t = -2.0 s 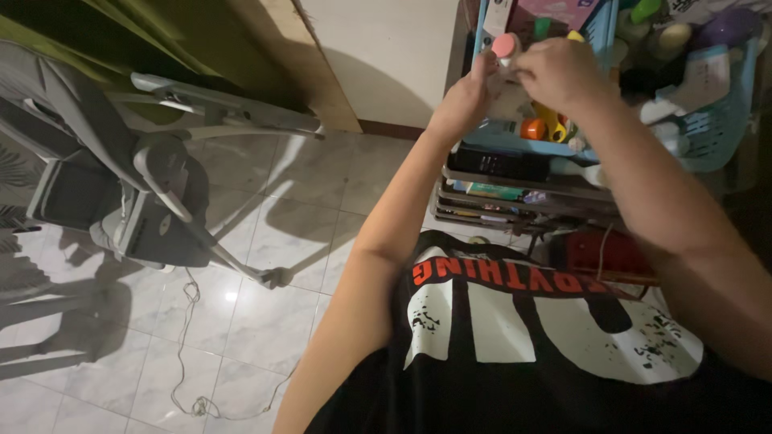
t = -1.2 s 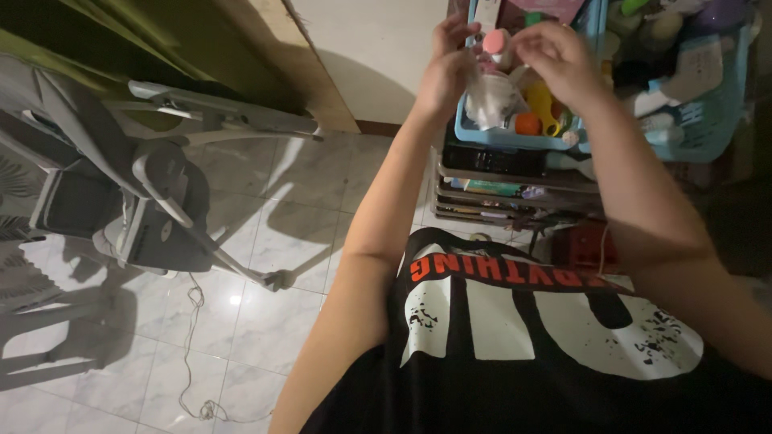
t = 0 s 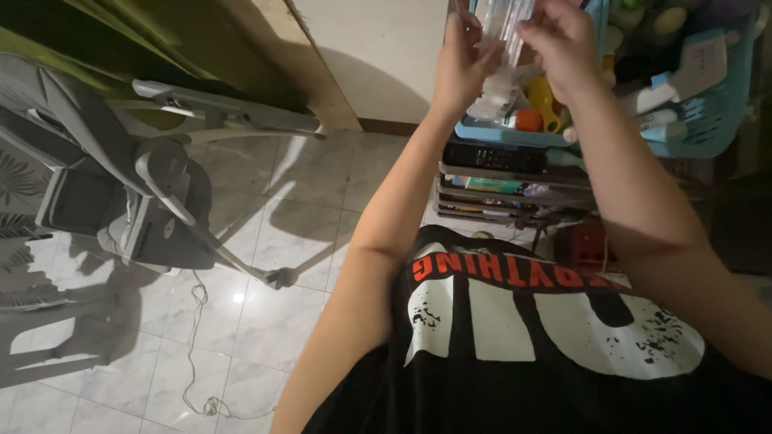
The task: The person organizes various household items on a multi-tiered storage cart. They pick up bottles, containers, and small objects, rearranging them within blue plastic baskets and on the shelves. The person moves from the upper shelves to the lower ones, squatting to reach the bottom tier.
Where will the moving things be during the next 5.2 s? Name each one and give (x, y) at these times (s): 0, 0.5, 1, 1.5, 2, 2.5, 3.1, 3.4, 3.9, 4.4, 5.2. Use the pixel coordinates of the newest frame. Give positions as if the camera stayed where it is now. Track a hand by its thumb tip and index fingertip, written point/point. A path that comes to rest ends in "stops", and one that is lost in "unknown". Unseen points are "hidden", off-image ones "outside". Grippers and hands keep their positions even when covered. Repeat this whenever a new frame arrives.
white bottle with yellow cap: (576, 51) (576, 51) (576, 51) (576, 51) (576, 51) (576, 51) (576, 51) (576, 51) (576, 51) (543, 52) (529, 75)
clear plastic tube case: (509, 30) (530, 23) (568, 62) (547, 98) hidden hidden hidden hidden hidden hidden hidden
yellow comb: (543, 101) (543, 101) (543, 101) (543, 101) hidden hidden (561, 97) (600, 38) (516, 43) (519, 46) (506, 45)
round clear cotton swab container: (498, 94) (498, 94) (498, 94) (507, 95) (515, 97) (523, 98) (522, 80) (526, 99) (525, 87) (518, 95) (510, 91)
left hand: (499, 43)/(479, 25) (500, 44)/(510, 30) (510, 123)/(508, 56) (507, 94)/(509, 59) (515, 82)/(519, 51) (511, 130)/(531, 61) (516, 113)/(512, 48) (514, 131)/(509, 54) (512, 121)/(514, 58) (498, 140)/(502, 78) (502, 130)/(492, 69)
right hand: (520, 26)/(518, 16) (527, 30)/(533, 10) (575, 55)/(592, 22) (551, 89)/(562, 80) (509, 106)/(536, 73) (517, 121)/(522, 109) (557, 133)/(564, 111) (611, 43)/(611, 43) (568, 41)/(571, 33) (539, 67)/(554, 38) (539, 54)/(544, 34)

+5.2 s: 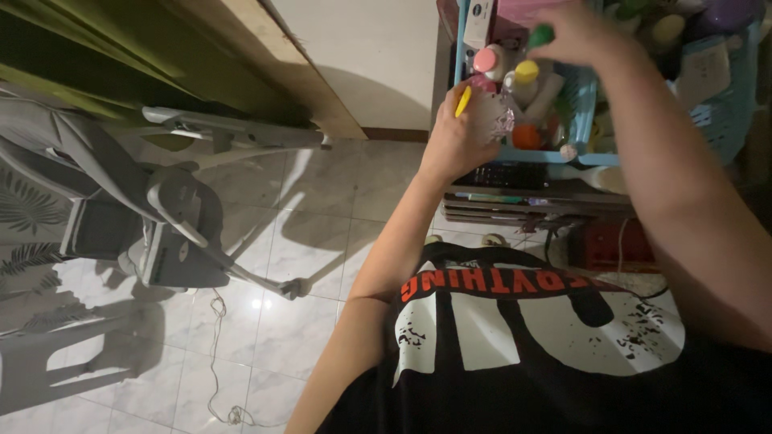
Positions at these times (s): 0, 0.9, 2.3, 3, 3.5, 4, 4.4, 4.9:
white bottle with yellow cap: (522, 82) (522, 82) (522, 82) (526, 49) stops
right hand: (532, 59)/(535, 37) (529, 60)/(525, 57) (544, 52)/(527, 32) (536, 35)/(510, 20) unknown

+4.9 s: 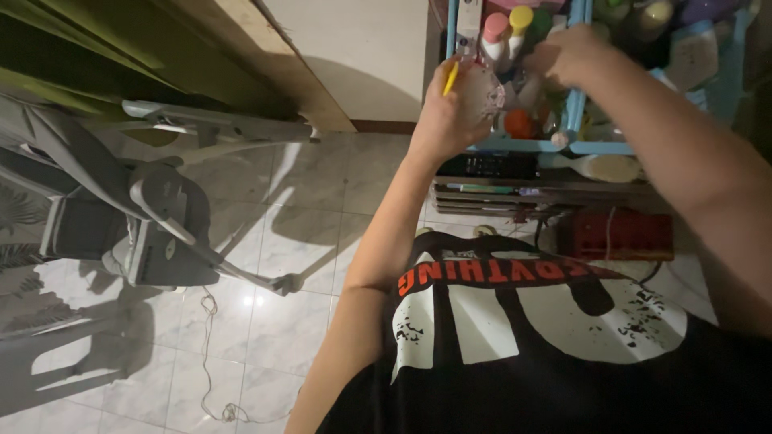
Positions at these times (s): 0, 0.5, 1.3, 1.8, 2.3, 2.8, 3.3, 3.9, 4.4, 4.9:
yellow comb: (451, 78) (396, 59) (408, 58) (403, 53) (404, 57) (408, 60) stops
round clear cotton swab container: (480, 93) (445, 68) (451, 70) (445, 65) (446, 69) stops
small white bottle: (530, 87) (535, 87) (503, 67) (509, 82) (512, 51) (504, 79) (500, 91) stops
left hand: (489, 124)/(467, 66) (461, 96)/(422, 38) (465, 98)/(433, 42) (465, 94)/(429, 43) (462, 97)/(426, 37) (466, 98)/(433, 45) (465, 105)/(437, 55) (469, 102)/(435, 45) stops
right hand: (549, 76)/(547, 59) (557, 75)/(552, 53) (499, 27)/(494, 31) (533, 73)/(537, 60) (509, 73)/(520, 49) (524, 88)/(532, 78) (516, 75)/(525, 56) (520, 69)/(548, 58) (524, 63)/(533, 45) (519, 92)/(509, 77)

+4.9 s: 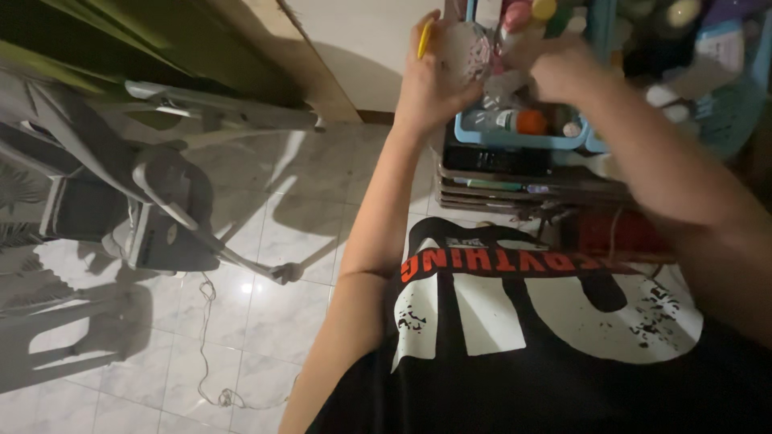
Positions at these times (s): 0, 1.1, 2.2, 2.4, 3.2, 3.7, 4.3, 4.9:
white bottle with yellow cap: (540, 17) (532, 37) (547, 0) stops
yellow comb: (425, 40) (435, 38) (438, 48) (440, 50) (435, 45) (433, 47) (434, 46) (450, 37)
round clear cotton swab container: (464, 53) (475, 55) (477, 61) (476, 64) (476, 62) (474, 63) (474, 62) (492, 56)
small white bottle: (510, 80) (531, 57) (535, 38) stops
left hand: (480, 83)/(453, 25) (492, 83)/(462, 21) (489, 94)/(466, 30) (488, 99)/(467, 34) (487, 89)/(461, 24) (486, 90)/(459, 26) (485, 91)/(461, 27) (511, 93)/(478, 18)
right hand: (531, 79)/(521, 64) (518, 58)/(508, 28) (554, 68)/(569, 61) (567, 54)/(567, 44) (511, 90)/(511, 80) (524, 31)/(522, 33) (523, 50)/(518, 27) (532, 55)/(529, 40)

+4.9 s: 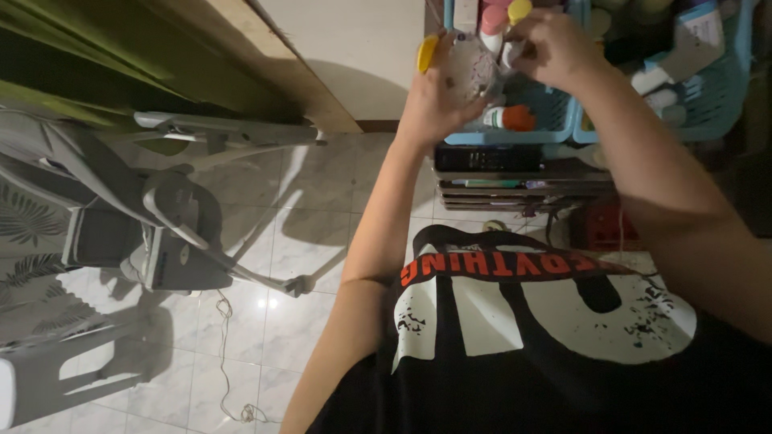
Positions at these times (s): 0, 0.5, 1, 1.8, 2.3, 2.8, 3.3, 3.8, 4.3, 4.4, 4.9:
yellow comb: (427, 53) (437, 53) (442, 53) (442, 45) (524, 131) (524, 131) (496, 103) (482, 83) (495, 55) (504, 49) (496, 91)
round clear cotton swab container: (469, 69) (473, 73) (476, 72) (510, 54) (511, 56) (519, 52) (518, 73) (522, 104) (545, 106) stops
clear bottle with orange cap: (497, 117) (497, 117) (497, 117) (497, 117) hidden hidden hidden hidden hidden hidden (458, 90)
left hand: (491, 103)/(452, 33) (488, 102)/(460, 36) (500, 99)/(468, 34) (470, 62)/(481, 40) (512, 130)/(522, 121) (513, 140)/(510, 134) (482, 117)/(494, 99) (475, 101)/(480, 76) (491, 75)/(493, 73) (498, 69)/(502, 64) (472, 94)/(478, 69)
right hand: (513, 60)/(510, 46) (541, 98)/(536, 94) (517, 62)/(509, 58) (518, 86)/(516, 19) (521, 89)/(515, 26) (529, 89)/(527, 25) (539, 105)/(521, 46) (539, 130)/(526, 76) (522, 101)/(515, 62) (514, 69)/(507, 39) (500, 71)/(502, 75)

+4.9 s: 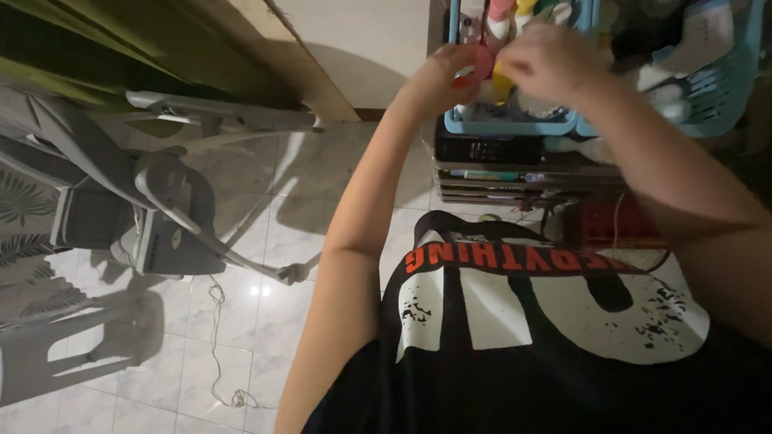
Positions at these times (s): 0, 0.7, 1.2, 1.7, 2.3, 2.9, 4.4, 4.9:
yellow comb: (501, 82) (499, 107) (577, 118) (708, 136) (765, 171) stops
clear bottle with orange cap: (462, 81) (481, 91) (512, 82) (560, 107) stops
white and light blue hairbrush: (685, 109) (685, 109) (685, 109) (685, 109) (685, 109) hidden (718, 157) (653, 163)
left hand: (476, 85)/(483, 59) (485, 98)/(487, 66) (492, 119)/(499, 101) (565, 179)/(591, 154) (530, 189)/(533, 152) (526, 196)/(530, 160) (582, 197)/(603, 160) (597, 179)/(590, 144)
right hand: (505, 62)/(507, 65) (518, 114)/(525, 91) (497, 125)/(492, 110) (691, 146)/(706, 145) (580, 184)/(588, 163) (661, 139)/(676, 124) (748, 172)/(768, 159) (665, 174)/(681, 164)

